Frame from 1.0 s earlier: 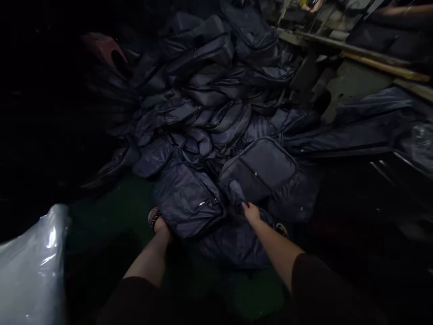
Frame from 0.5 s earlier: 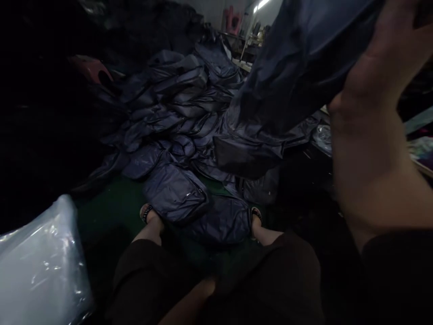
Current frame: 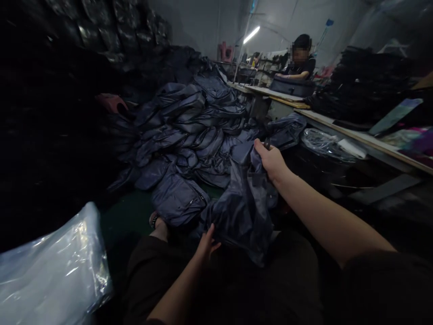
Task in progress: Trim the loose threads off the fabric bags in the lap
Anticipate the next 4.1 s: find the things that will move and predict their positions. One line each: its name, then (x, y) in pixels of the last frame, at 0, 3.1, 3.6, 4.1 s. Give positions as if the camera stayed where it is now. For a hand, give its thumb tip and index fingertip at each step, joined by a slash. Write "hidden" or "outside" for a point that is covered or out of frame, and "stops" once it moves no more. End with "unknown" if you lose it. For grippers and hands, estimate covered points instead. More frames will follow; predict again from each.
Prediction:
navy fabric bag: (242, 206) hidden (239, 192) (243, 192)
right hand: (253, 141)/(252, 149) (325, 224)/(323, 221) (326, 220)/(319, 218) (303, 213)/(299, 204)

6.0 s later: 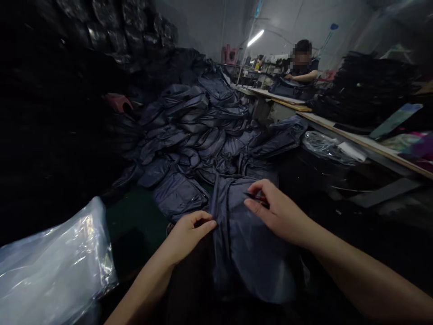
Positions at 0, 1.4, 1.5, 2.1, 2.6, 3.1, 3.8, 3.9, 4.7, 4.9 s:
navy fabric bag: (249, 239) (244, 234) (244, 236) (246, 240) (247, 246) (247, 250) (242, 248) (247, 252) (262, 271) (261, 261)
small thread snips: (256, 196) (222, 206) (222, 212) (219, 215) (225, 218) (214, 234) (221, 215) (231, 223) (258, 316) (261, 310)
left hand: (214, 221)/(213, 222) (209, 226)/(211, 228) (204, 226)/(207, 228) (189, 209)/(186, 200) (210, 244)/(212, 248) (203, 249)/(204, 249) (171, 235)/(160, 216) (177, 247)/(168, 231) unknown
right hand: (249, 202)/(251, 192) (222, 211)/(222, 204) (222, 217)/(222, 210) (219, 218)/(220, 215) (220, 227)/(219, 219) (215, 244)/(217, 234) (219, 225)/(222, 218) (230, 231)/(230, 222) outside/(251, 312) outside/(256, 306)

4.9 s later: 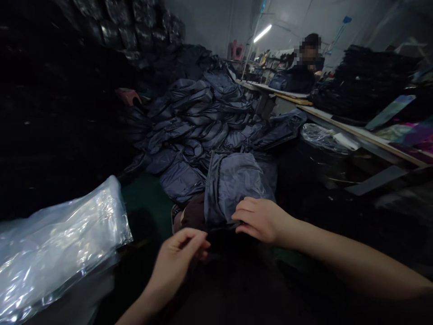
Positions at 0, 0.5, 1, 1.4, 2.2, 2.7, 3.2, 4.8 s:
navy fabric bag: (238, 190) (242, 195) (242, 188) (244, 191) (250, 196) (252, 194) (246, 192) (264, 195)
small thread snips: (237, 223) (227, 268) (249, 204) (252, 241) (264, 253) (303, 209) hidden hidden
left hand: (201, 232)/(202, 236) (190, 222)/(189, 212) (218, 232)/(226, 233) (217, 232)/(222, 231) (214, 199)/(216, 199) (272, 219)/(275, 207) (264, 230)/(275, 222) (244, 176)/(249, 175)
right hand: (238, 230)/(234, 222) (235, 281)/(228, 259) (245, 206)/(242, 201) (253, 244)/(243, 231) (268, 249)/(256, 245) (288, 205)/(287, 210) unknown

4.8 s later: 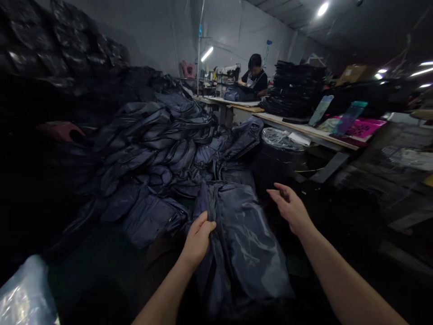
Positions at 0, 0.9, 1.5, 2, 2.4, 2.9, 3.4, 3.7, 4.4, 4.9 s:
navy fabric bag: (242, 248) (200, 261) (200, 260) (208, 253) (213, 243) (209, 244) (206, 251) stops
small thread snips: hidden (207, 253) (212, 264) (205, 266) (193, 283) (213, 205) (206, 228) (203, 220) (206, 218) (205, 215)
left hand: (214, 223)/(220, 218) (160, 262)/(166, 253) (162, 273)/(170, 261) (173, 269)/(178, 259) (179, 218)/(180, 215) (188, 221)/(186, 219) (185, 218)/(185, 215) (184, 224)/(184, 220) (188, 219)/(190, 213) (187, 215)/(190, 217)
right hand: (273, 193)/(275, 185) (200, 254)/(205, 258) (203, 267)/(211, 271) (203, 267)/(205, 268) (201, 280)/(196, 270) (210, 209)/(207, 205) (196, 231)/(195, 228) (193, 224)/(196, 218) (197, 221)/(197, 220) (196, 219)/(198, 216)

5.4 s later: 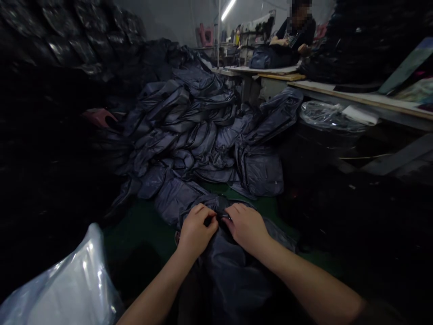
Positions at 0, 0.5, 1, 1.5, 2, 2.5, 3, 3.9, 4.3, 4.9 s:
small thread snips: (227, 218) (242, 234) (237, 233) (234, 215) (234, 214) (236, 214) (235, 216) (239, 201) (233, 210) (240, 206)
left hand: (214, 218)/(217, 219) (227, 215)/(219, 210) (214, 214)/(211, 213) (220, 212)/(217, 210) (221, 209)/(219, 209) stops
right hand: (225, 219)/(225, 216) (233, 235)/(237, 235) (231, 237)/(229, 226) (226, 215)/(226, 211) (227, 216)/(226, 210) (229, 215)/(228, 211) (228, 218)/(227, 213) (233, 206)/(232, 209) (226, 212)/(226, 211) (233, 211)/(232, 213)

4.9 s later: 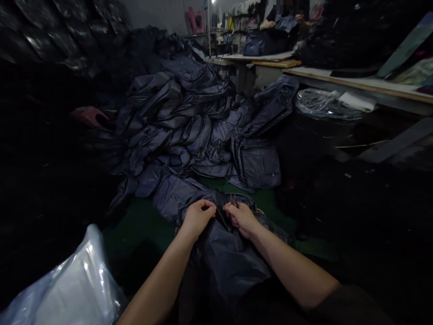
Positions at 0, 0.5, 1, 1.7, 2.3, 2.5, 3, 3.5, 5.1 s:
navy fabric bag: (233, 251) (233, 254) (233, 254) (232, 254) (224, 250) (225, 251) (212, 244) (210, 266) (248, 237)
small thread snips: (233, 202) (233, 203) (232, 216) (232, 215) (220, 204) (217, 206) (253, 278) (254, 280) (274, 197)
left hand: (216, 208)/(215, 207) (221, 206)/(221, 210) (222, 205)/(220, 206) (221, 191)/(219, 193) (200, 196)/(202, 195) (201, 199)/(205, 194) (206, 254)/(222, 244) (138, 270)/(139, 260) (199, 230)/(202, 230)
right hand: (225, 207)/(225, 210) (223, 206)/(224, 208) (223, 215)/(225, 216) (223, 212)/(224, 215) (209, 207)/(217, 209) (210, 207)/(218, 212) (239, 278)/(253, 280) (239, 274)/(258, 281) (259, 214)/(256, 199)

